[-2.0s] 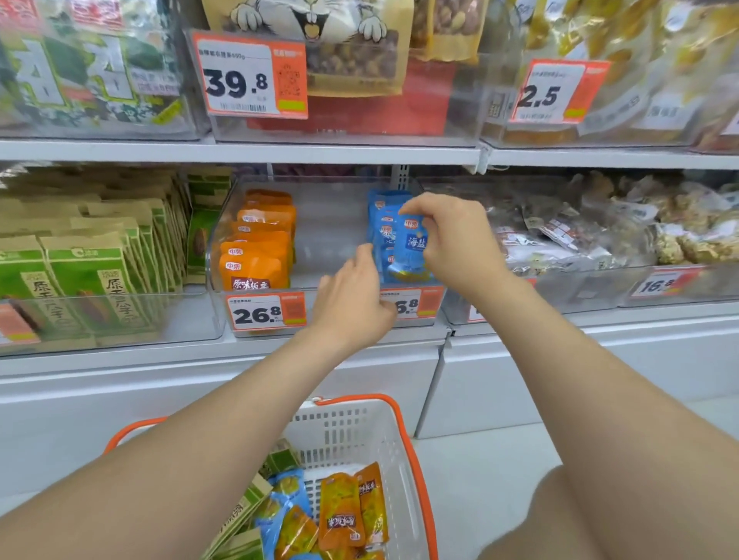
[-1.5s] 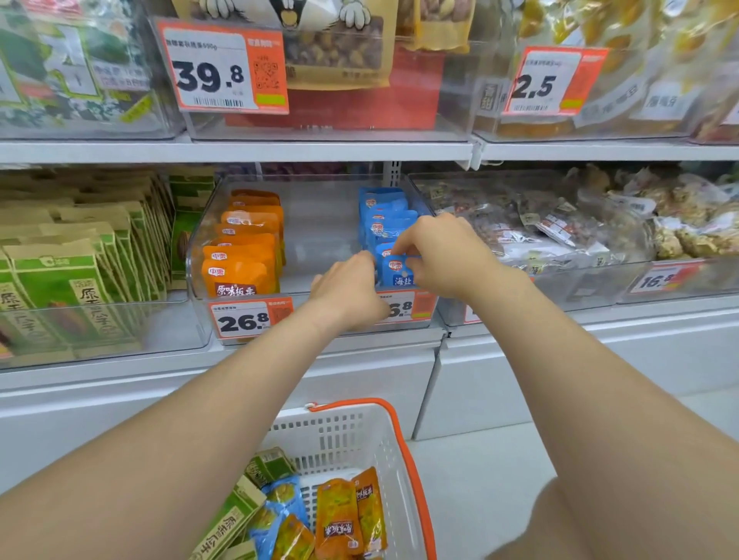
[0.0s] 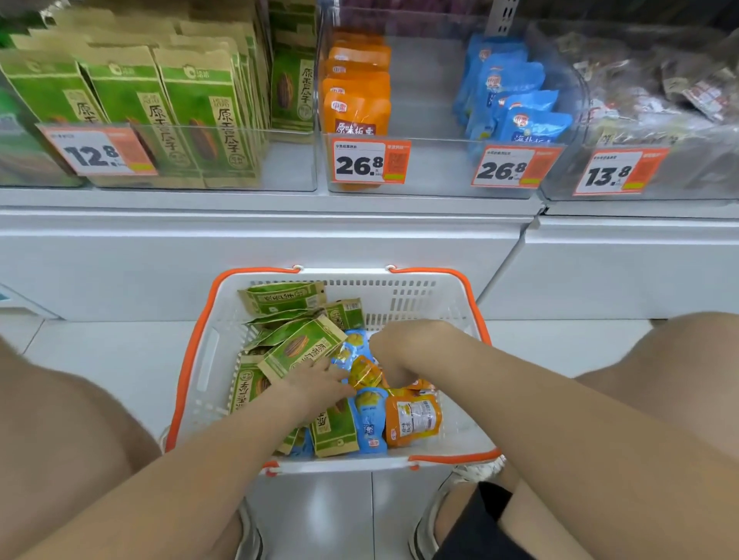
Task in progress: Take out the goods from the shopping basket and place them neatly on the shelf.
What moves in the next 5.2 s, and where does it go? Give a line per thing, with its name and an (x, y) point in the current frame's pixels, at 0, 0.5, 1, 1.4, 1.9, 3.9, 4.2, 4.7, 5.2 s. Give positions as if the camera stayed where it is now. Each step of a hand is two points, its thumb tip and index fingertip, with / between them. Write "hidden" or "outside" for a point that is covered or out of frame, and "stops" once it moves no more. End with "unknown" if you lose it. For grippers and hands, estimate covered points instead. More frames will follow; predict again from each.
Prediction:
green sunflower seed packet: (334, 425) (365, 371) (356, 287) (332, 251) (286, 131) (265, 58) (265, 48) (282, 52) (282, 52)
left hand: (307, 398)/(354, 385) (366, 410)/(361, 362) (360, 256)/(370, 262) (324, 199)/(346, 213) (304, 78)/(317, 96) (254, 110)/(207, 40) (255, 112)/(203, 34) (220, 111)/(206, 63) (286, 340)/(282, 327)
right hand: (397, 363)/(399, 365) (406, 333)/(405, 335) (377, 260)/(375, 264) (344, 212)/(346, 221) (312, 123)/(321, 104) (291, 34)/outside (297, 99)/(288, 72) (272, 102)/(275, 109) (352, 306)/(350, 311)

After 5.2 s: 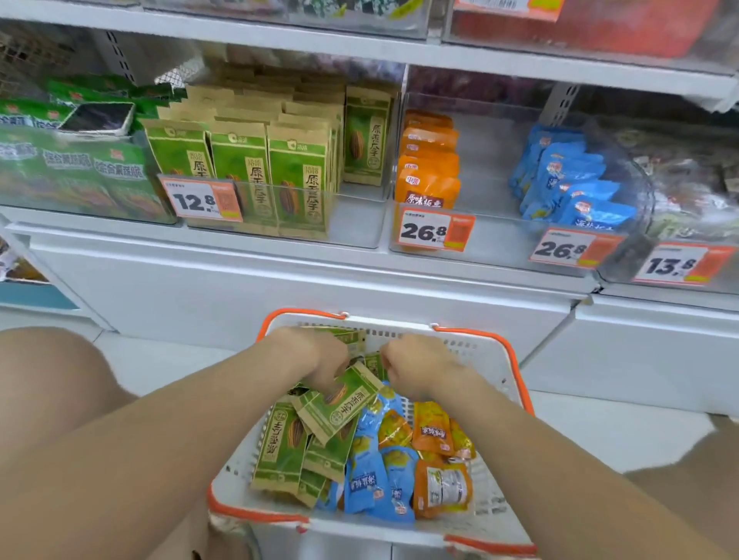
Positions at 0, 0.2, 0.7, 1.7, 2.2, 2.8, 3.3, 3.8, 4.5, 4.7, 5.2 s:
green sunflower seed packet: (338, 402) (338, 402) (332, 404) (354, 283) (354, 248) (361, 140) (360, 157) (357, 147) (365, 130) stops
left hand: (332, 390)/(327, 375) (338, 366)/(328, 366) (349, 351)/(339, 350) (359, 229)/(354, 247) (359, 196)/(365, 212) (310, 180)/(319, 122) (334, 175)/(307, 122) (334, 176)/(308, 126) (336, 174)/(309, 121) (337, 175)/(308, 119) (337, 180)/(308, 115)
right hand: (398, 364)/(395, 368) (392, 391)/(387, 388) (340, 415)/(365, 382) (376, 250)/(376, 262) (360, 222)/(372, 238) (374, 122)/(372, 123) (375, 142)/(370, 133) (381, 114)/(375, 83) (372, 184)/(360, 158) (374, 189)/(362, 165) (365, 180)/(362, 163)

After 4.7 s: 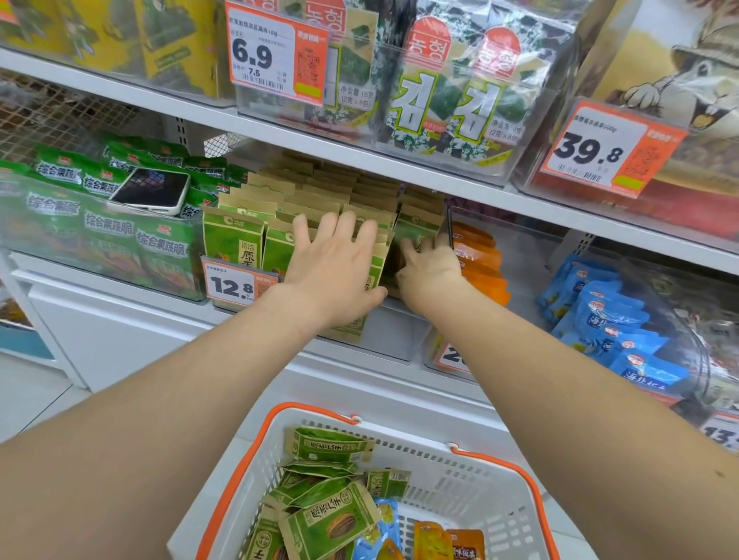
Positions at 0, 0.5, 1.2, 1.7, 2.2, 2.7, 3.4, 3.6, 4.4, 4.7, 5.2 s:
green sunflower seed packet: (412, 236) (412, 235) (407, 257) stops
blue snack pouch: outside outside outside outside outside outside (607, 388) (609, 296) (546, 270) (537, 268) (558, 273)
left hand: (388, 285)/(368, 227) (386, 290)/(369, 224) (412, 421)/(409, 402) (376, 515)/(368, 515) (372, 517)/(365, 519) (367, 515)/(381, 507) (562, 361)/(559, 346) (582, 292)/(570, 282) (531, 276)/(504, 257) (535, 275)/(504, 264) (541, 284)/(539, 275)
right hand: (415, 295)/(403, 267) (410, 288)/(407, 269) (435, 447)/(424, 451) outside outside (413, 538)/(401, 512) (618, 310)/(600, 316) (678, 317)/(675, 292) (633, 307)/(633, 307) (634, 306)/(631, 309) (640, 310)/(629, 295)

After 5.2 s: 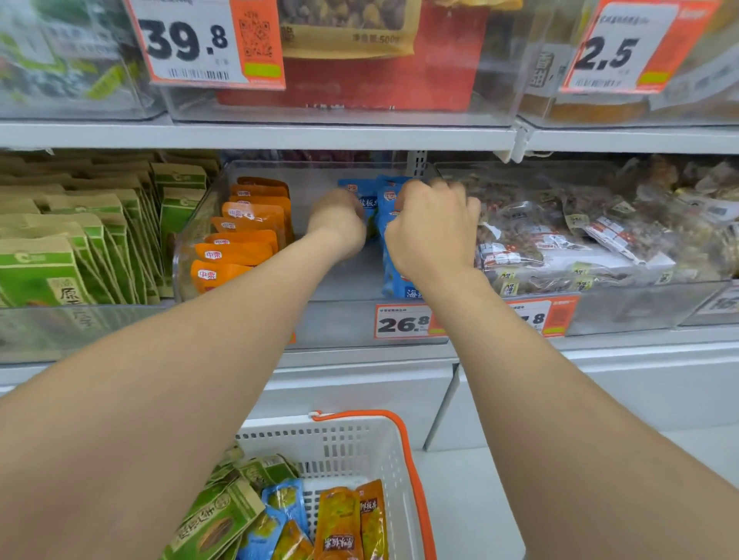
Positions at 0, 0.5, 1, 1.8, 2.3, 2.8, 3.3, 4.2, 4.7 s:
blue snack pouch: outside outside outside outside (296, 474) (303, 382) (338, 224) (358, 219) (357, 224)
left hand: (346, 220)/(348, 210) (295, 365)/(302, 352) outside outside (277, 423)/(273, 418) (311, 400)/(295, 357) (349, 235)/(309, 210) (347, 220)/(335, 203) (347, 226)/(336, 209)
right hand: (409, 219)/(404, 206) (318, 388)/(313, 385) outside (280, 523)/(281, 521) (283, 460)/(304, 419) (299, 353)/(298, 326) (417, 241)/(392, 229) (424, 230)/(418, 212) (418, 232)/(416, 216)

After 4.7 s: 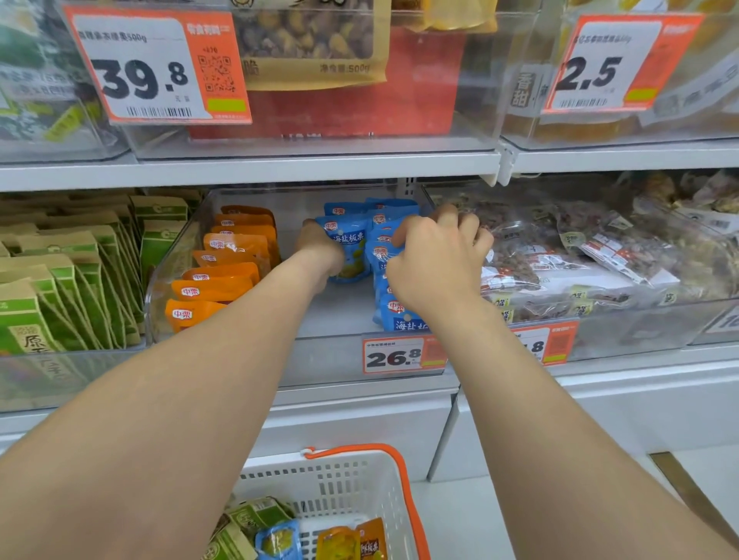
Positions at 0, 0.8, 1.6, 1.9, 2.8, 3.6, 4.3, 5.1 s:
orange snack pouch: outside outside outside outside outside (213, 419) (280, 247) (288, 232)
left hand: (336, 250)/(325, 233) (322, 260)/(312, 219) (199, 537)/(204, 537) outside outside (222, 429)/(190, 379) (228, 258)/(227, 264) (233, 247)/(225, 253)
right hand: (406, 258)/(404, 241) (392, 259)/(381, 243) (277, 543)/(284, 550) outside outside (220, 397)/(224, 359) (298, 253)/(300, 223) (294, 224)/(279, 224)

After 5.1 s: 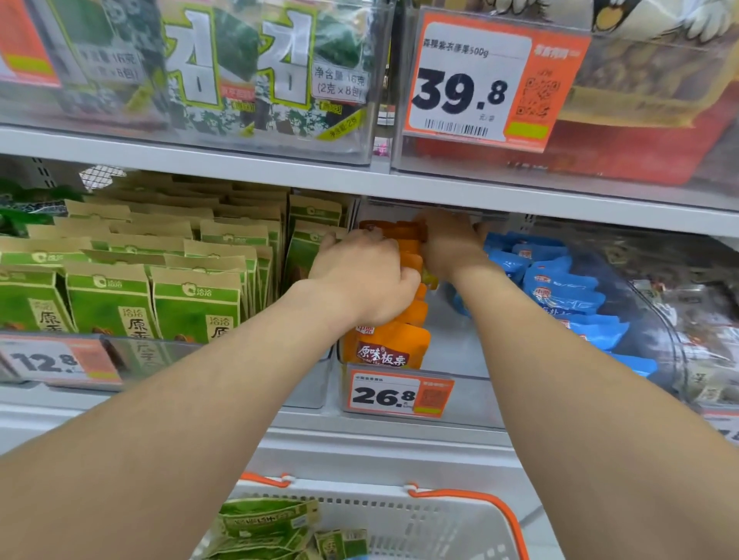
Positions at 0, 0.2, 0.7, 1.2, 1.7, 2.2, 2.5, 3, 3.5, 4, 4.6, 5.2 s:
orange snack pouch: outside outside outside outside outside outside outside outside (362, 529) (422, 387) (455, 289) (433, 271)
left hand: (405, 266)/(386, 269) (404, 267)/(387, 260) (391, 247)/(389, 249) (365, 411)/(365, 401) outside outside outside outside (360, 536)/(348, 511) (396, 398)/(394, 398) (435, 295)/(403, 264) (386, 236)/(391, 223)
right hand: (435, 246)/(417, 244) (438, 244)/(415, 237) (454, 275)/(454, 245) (418, 431)/(429, 441) outside outside outside outside (396, 524)/(391, 522) (439, 379)/(439, 353) (482, 277)/(486, 258) (447, 258)/(443, 247)

